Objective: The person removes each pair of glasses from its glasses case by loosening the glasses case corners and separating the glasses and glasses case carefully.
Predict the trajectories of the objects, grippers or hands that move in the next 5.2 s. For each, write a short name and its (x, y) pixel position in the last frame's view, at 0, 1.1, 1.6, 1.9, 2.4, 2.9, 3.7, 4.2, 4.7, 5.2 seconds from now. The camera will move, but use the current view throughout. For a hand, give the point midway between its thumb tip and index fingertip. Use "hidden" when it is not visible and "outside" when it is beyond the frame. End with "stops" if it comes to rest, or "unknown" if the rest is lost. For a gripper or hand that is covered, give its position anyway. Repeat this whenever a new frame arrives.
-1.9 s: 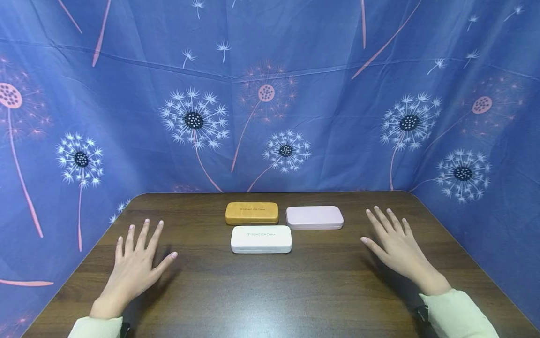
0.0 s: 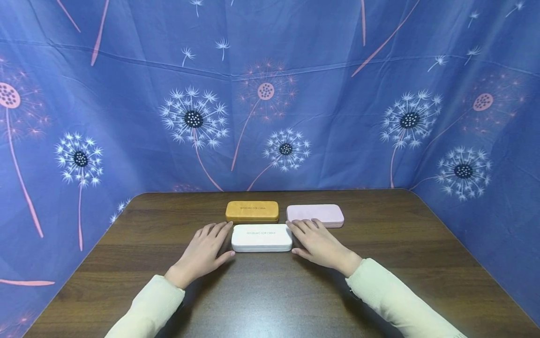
white glasses case: (262, 238) (262, 237) (262, 237) (262, 238) (264, 239) (270, 247) (275, 257) stops
left hand: (236, 239) (246, 240) (245, 239) (245, 239) (247, 241) (253, 250) (257, 260) stops
right hand: (295, 238) (287, 239) (287, 239) (287, 240) (290, 241) (296, 249) (302, 258) stops

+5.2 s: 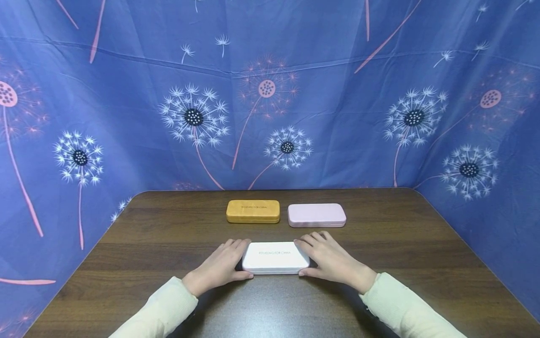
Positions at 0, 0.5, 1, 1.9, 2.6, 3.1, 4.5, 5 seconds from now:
right hand: (301, 260) (302, 260) (302, 260) (303, 257) (302, 253) (302, 250) (301, 235) (302, 235)

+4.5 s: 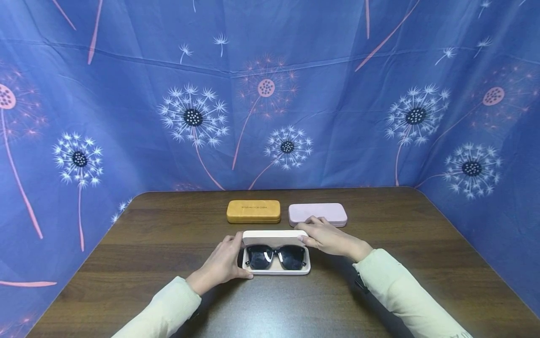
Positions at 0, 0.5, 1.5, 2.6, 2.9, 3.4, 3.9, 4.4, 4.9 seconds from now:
right hand: (302, 236) (302, 236) (295, 233) (282, 261) (280, 260) (278, 258) stops

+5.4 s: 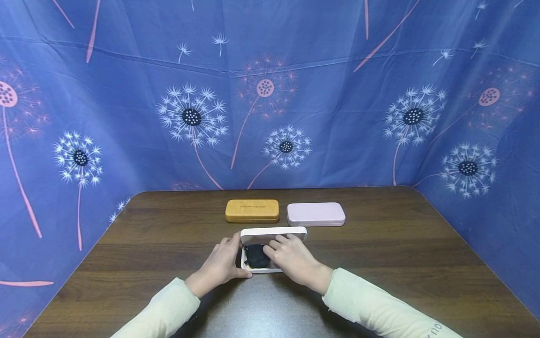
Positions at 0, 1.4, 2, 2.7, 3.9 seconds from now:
black sunglasses: (267, 255) (272, 255) (288, 255) (317, 253) (346, 244)
right hand: (273, 258) (281, 254) (298, 252) (329, 248) (361, 239)

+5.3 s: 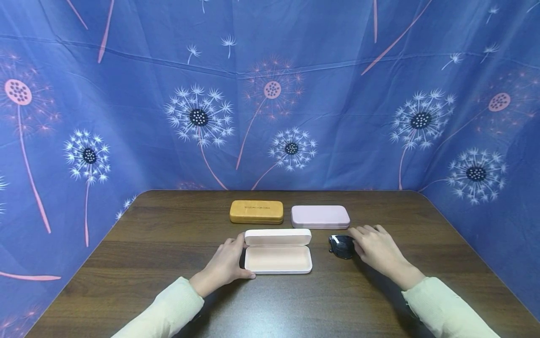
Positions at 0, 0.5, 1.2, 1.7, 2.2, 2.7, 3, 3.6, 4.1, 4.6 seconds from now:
right hand: (360, 240) (342, 239) (316, 234) (306, 231) (303, 232) (301, 233) (301, 232) (300, 236) (299, 240) (300, 245)

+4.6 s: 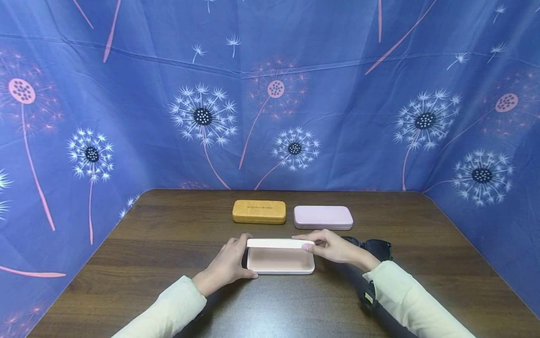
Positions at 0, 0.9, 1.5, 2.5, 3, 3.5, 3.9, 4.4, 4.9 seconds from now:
white glasses case: (280, 256) (281, 256) (281, 256) (281, 257) (281, 257) (281, 258) (281, 257) (279, 256) (262, 255)
left hand: (258, 259) (259, 259) (259, 260) (260, 262) (260, 263) (261, 262) (260, 262) (258, 260) (242, 258)
right hand: (303, 245) (304, 248) (305, 250) (304, 260) (303, 263) (305, 263) (307, 262) (304, 261) (287, 260)

